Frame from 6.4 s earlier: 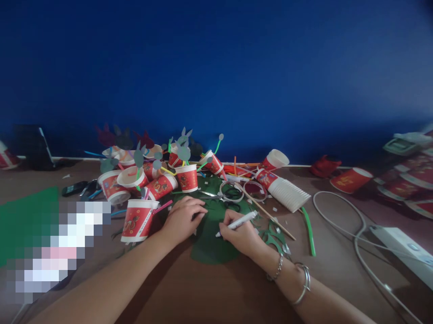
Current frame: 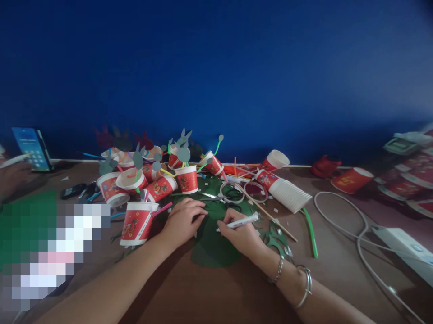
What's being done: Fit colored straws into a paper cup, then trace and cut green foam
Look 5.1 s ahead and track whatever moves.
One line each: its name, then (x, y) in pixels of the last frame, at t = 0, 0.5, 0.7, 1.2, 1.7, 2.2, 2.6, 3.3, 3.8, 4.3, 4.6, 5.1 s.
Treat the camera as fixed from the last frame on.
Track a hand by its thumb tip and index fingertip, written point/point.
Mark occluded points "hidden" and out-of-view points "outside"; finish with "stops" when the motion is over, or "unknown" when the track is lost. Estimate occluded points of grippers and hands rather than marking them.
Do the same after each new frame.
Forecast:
white marker pen: (237, 223) (237, 223) (237, 223) (240, 215) (232, 224) (230, 227) (229, 227) (230, 226) (230, 226) (230, 225) (236, 218) (241, 219)
right hand: (220, 222)/(228, 229) (220, 222)/(228, 229) (220, 223)/(227, 230) (221, 214)/(229, 222) (216, 225)/(220, 231) (214, 226)/(219, 232) (214, 228)/(218, 235) (215, 226)/(219, 233) (215, 227)/(219, 234) (214, 227)/(218, 233) (220, 217)/(225, 225) (225, 216)/(228, 224)

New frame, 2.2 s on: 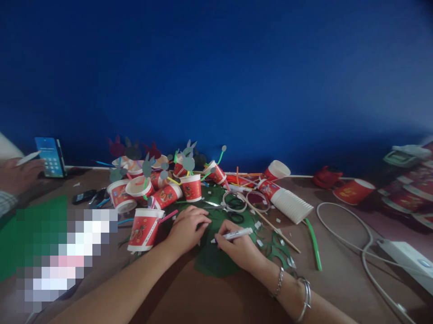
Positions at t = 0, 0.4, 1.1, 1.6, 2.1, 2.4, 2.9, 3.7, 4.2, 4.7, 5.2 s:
white marker pen: (233, 236) (232, 235) (233, 235) (233, 234) (233, 234) (239, 227) (244, 228) (232, 233) stops
right hand: (217, 234)/(222, 241) (217, 236)/(221, 243) (218, 234)/(223, 241) (218, 235)/(222, 242) (217, 235)/(222, 241) (223, 225)/(228, 233) (228, 225)/(231, 232) (217, 233)/(222, 239) stops

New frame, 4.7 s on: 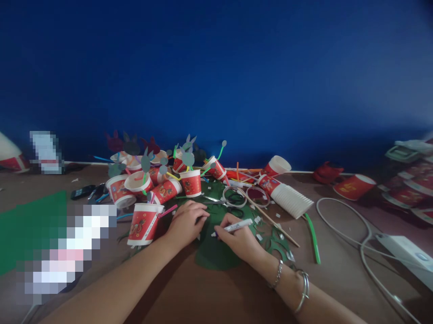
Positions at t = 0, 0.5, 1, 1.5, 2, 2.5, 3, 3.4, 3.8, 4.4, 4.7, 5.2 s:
white marker pen: (233, 228) (233, 228) (242, 223) (241, 223) (239, 226) (241, 225) (240, 225) (241, 225) (242, 225) (236, 228) stops
right hand: (217, 227)/(223, 234) (217, 228)/(223, 235) (225, 219)/(228, 224) (224, 219)/(232, 228) (222, 224)/(230, 230) (224, 221)/(232, 228) (224, 221)/(232, 229) (225, 222)/(232, 229) (226, 222)/(233, 228) (219, 227)/(225, 232) stops

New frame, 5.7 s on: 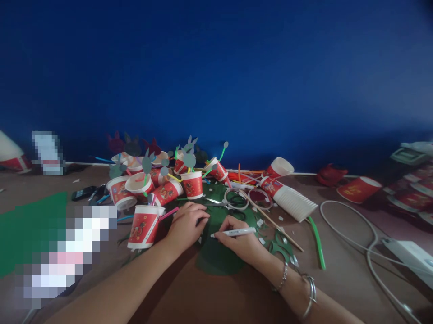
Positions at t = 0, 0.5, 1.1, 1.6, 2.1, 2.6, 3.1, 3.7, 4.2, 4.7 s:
white marker pen: (233, 233) (233, 232) (248, 228) (242, 229) (245, 228) (245, 227) (241, 230) (246, 225) (249, 228) (248, 232)
right hand: (217, 233)/(222, 236) (216, 232)/(222, 234) (228, 221)/(237, 229) (223, 224)/(232, 231) (225, 223)/(233, 230) (226, 221)/(234, 230) (224, 226)/(232, 232) (230, 216)/(236, 229) (230, 221)/(238, 232) (228, 229)/(238, 235)

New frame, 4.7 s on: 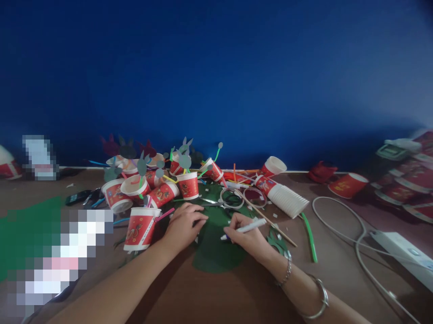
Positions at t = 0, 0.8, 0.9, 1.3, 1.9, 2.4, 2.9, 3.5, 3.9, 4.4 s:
white marker pen: (244, 229) (237, 236) (237, 235) (236, 237) (238, 232) (239, 228) (242, 226) (234, 231) (233, 231) (231, 236)
right hand: (224, 227)/(233, 233) (219, 236)/(227, 242) (218, 236)/(227, 241) (218, 238)/(227, 243) (220, 231)/(229, 238) (222, 226)/(230, 233) (224, 222)/(230, 231) (218, 230)/(223, 234) (217, 228)/(223, 233) (216, 237)/(219, 237)

